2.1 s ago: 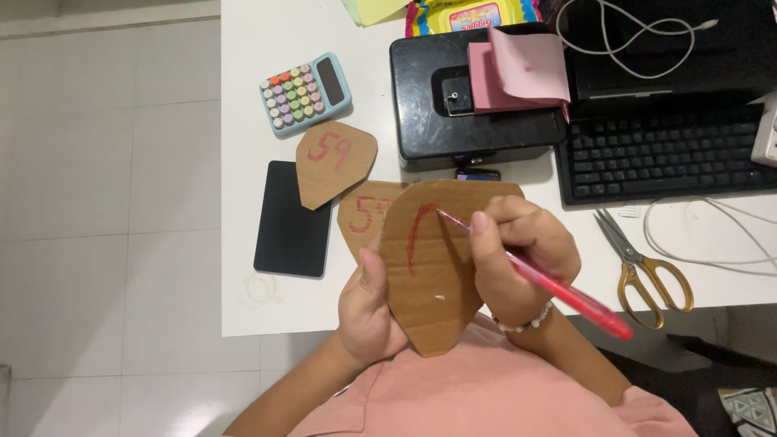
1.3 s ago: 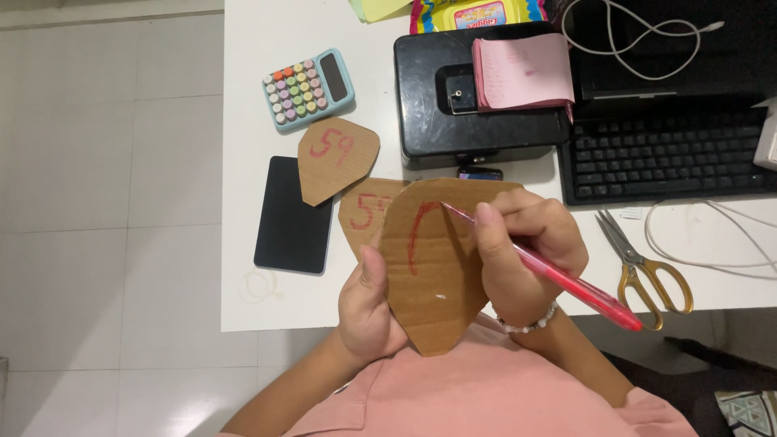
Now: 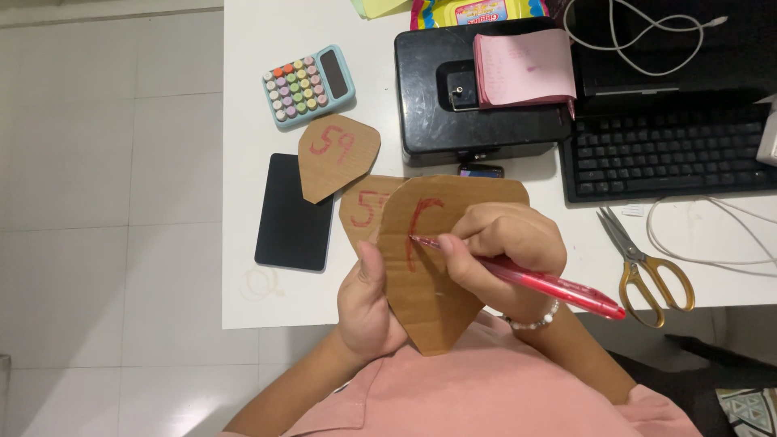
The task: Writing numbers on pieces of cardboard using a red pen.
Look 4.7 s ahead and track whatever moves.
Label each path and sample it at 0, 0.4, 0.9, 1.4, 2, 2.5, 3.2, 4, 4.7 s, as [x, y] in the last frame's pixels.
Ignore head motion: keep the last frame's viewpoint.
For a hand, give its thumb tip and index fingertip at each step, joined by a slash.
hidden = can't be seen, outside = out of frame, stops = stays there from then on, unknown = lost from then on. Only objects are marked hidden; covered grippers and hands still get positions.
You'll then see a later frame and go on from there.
large cardboard cutout with a red 6: [446, 252] [449, 254] [451, 253] [448, 250] [447, 246] [441, 233] [439, 230] stops
red pen: [520, 277] [532, 288] [540, 284] [559, 271] [533, 280] [509, 262] [544, 242] [545, 252] [512, 259]
left hand: [361, 243]/[425, 215] [364, 237]/[422, 210] [362, 238]/[426, 210] [357, 240]/[421, 211] [357, 245]/[419, 213] [354, 222]/[418, 196] [354, 220]/[416, 193] stops
right hand: [439, 237]/[479, 253] [450, 257]/[489, 278] [456, 250]/[502, 274] [488, 228]/[521, 262] [461, 233]/[491, 263] [442, 225]/[475, 251] [481, 202]/[496, 232] [486, 206]/[486, 226] [449, 214]/[473, 252]

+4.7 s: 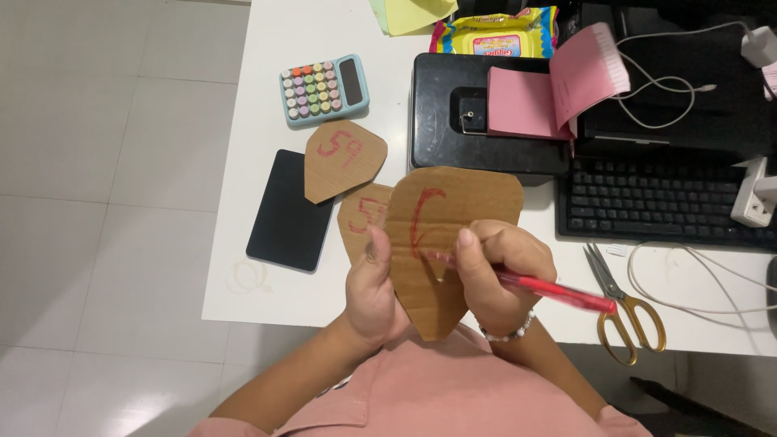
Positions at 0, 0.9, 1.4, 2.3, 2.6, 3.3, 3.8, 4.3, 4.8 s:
large cardboard cutout with a red 6: [449, 243] [450, 247] [449, 244] [438, 308] [440, 241] [456, 273] stops
red pen: [520, 280] [520, 283] [536, 289] [545, 281] [568, 275] [623, 323] [614, 337] [619, 320] [611, 335]
left hand: [370, 225]/[429, 206] [374, 231]/[430, 208] [373, 230]/[428, 207] [413, 231]/[447, 235] [333, 295]/[389, 180] [423, 287]/[429, 223] [427, 290]/[430, 227] stops
right hand: [464, 232]/[484, 270] [473, 231]/[484, 263] [491, 233]/[497, 267] [490, 259]/[501, 243] [525, 223]/[560, 216] [574, 255]/[596, 290] [544, 262]/[571, 294] [544, 254]/[573, 284] [552, 259]/[571, 288]

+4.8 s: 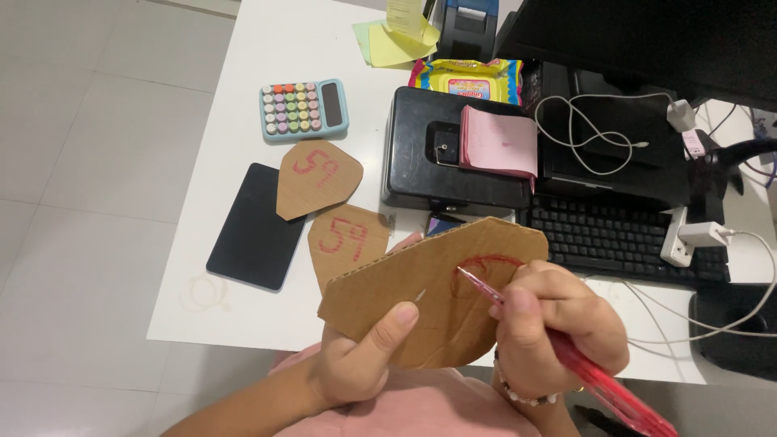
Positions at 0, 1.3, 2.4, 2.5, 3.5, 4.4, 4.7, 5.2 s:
large cardboard cutout with a red 6: [433, 293] [427, 289] [422, 287] [420, 283] [473, 246] [485, 253] [480, 254] [478, 251]
red pen: [567, 352] [569, 314] [566, 310] [575, 312] [630, 365] [547, 361] [549, 352] [554, 351]
left hand: [406, 308]/[410, 248] [404, 296]/[415, 238] [399, 293]/[408, 233] [393, 286]/[399, 226] [390, 258]/[453, 241] [386, 267]/[467, 252] stops
right hand: [518, 283]/[534, 309] [506, 267]/[524, 296] [498, 265]/[524, 289] [517, 276]/[541, 293] [594, 338]/[593, 300] [498, 307]/[525, 330] [501, 290]/[509, 313] [505, 283]/[522, 299]

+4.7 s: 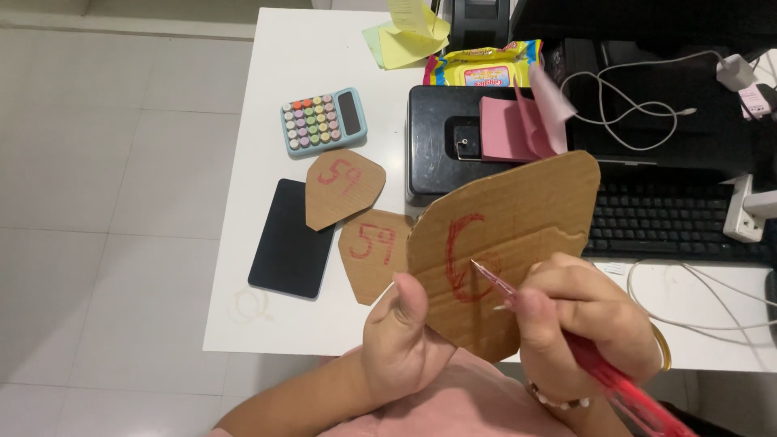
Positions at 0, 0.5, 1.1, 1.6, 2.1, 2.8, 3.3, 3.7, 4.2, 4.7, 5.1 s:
large cardboard cutout with a red 6: [499, 252] [496, 249] [489, 249] [479, 247] [476, 247] [470, 251] [467, 248] [469, 247] [470, 249] [464, 258] [462, 254]
red pen: [579, 352] [583, 351] [559, 356] [553, 358] [619, 310] [596, 326] [600, 322] [600, 324] [603, 317] [588, 302] [571, 298]
left hand: [402, 273]/[489, 255] [402, 272]/[490, 254] [394, 278]/[478, 255] [383, 280]/[472, 249] [386, 241]/[455, 220] [376, 235]/[443, 218] [374, 234]/[442, 215] [376, 235]/[443, 217] [377, 243]/[443, 217] [372, 245]/[433, 217] [376, 249]/[432, 221]
right hand: [524, 289]/[534, 312] [526, 281]/[545, 298] [509, 295]/[528, 311] [499, 294]/[526, 321] [558, 254]/[579, 284] [510, 270]/[547, 304] [519, 264]/[555, 300] [516, 268]/[553, 305] [534, 258]/[561, 295] [514, 256]/[549, 291] [499, 253]/[528, 282]

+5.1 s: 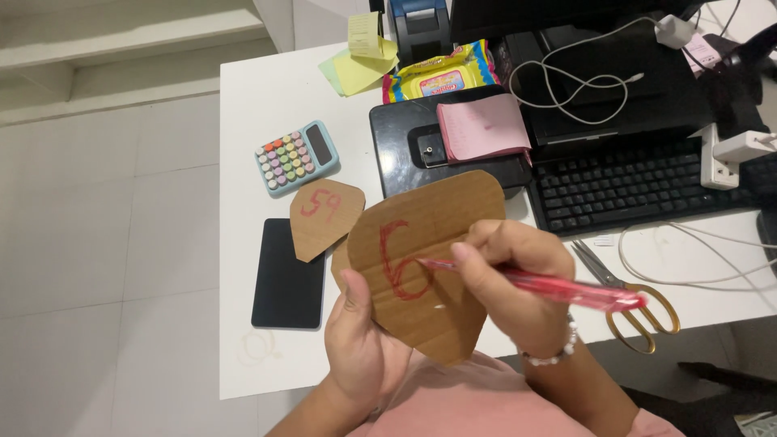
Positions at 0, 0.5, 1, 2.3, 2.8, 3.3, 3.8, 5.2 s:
red pen: [532, 282] [542, 278] [544, 284] [543, 272] [548, 277] [527, 297] [510, 291] [546, 283]
right hand: [460, 251]/[490, 274] [468, 248]/[500, 273] [467, 260]/[501, 285] [473, 243]/[505, 271] [472, 253]/[506, 280] [449, 271]/[490, 296] [434, 269]/[470, 293] [473, 256]/[510, 284]

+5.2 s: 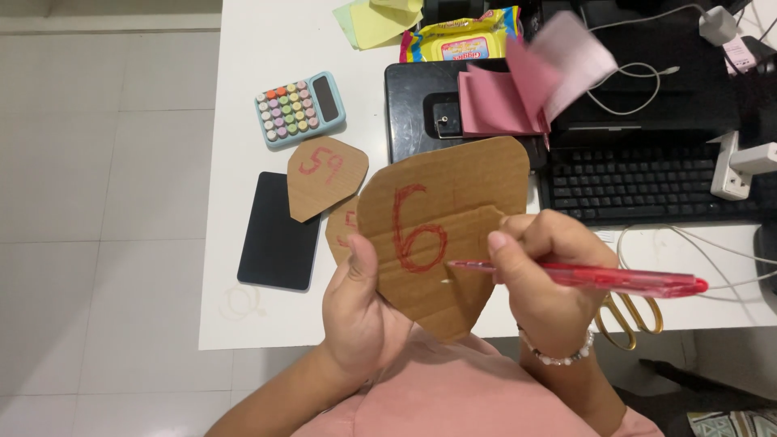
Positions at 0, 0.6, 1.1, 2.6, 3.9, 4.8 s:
red pen: [577, 276] [569, 283] [575, 274] [525, 296] [540, 294] [569, 294]
left hand: [351, 234]/[410, 198] [345, 232]/[406, 196] [345, 240]/[406, 202] [346, 253]/[405, 209] [355, 249]/[410, 204] [353, 240]/[411, 202]
right hand: [498, 238]/[537, 272] [492, 240]/[528, 276] [495, 239]/[531, 271] [452, 260]/[486, 275] [485, 243]/[506, 267] [499, 244]/[525, 277]

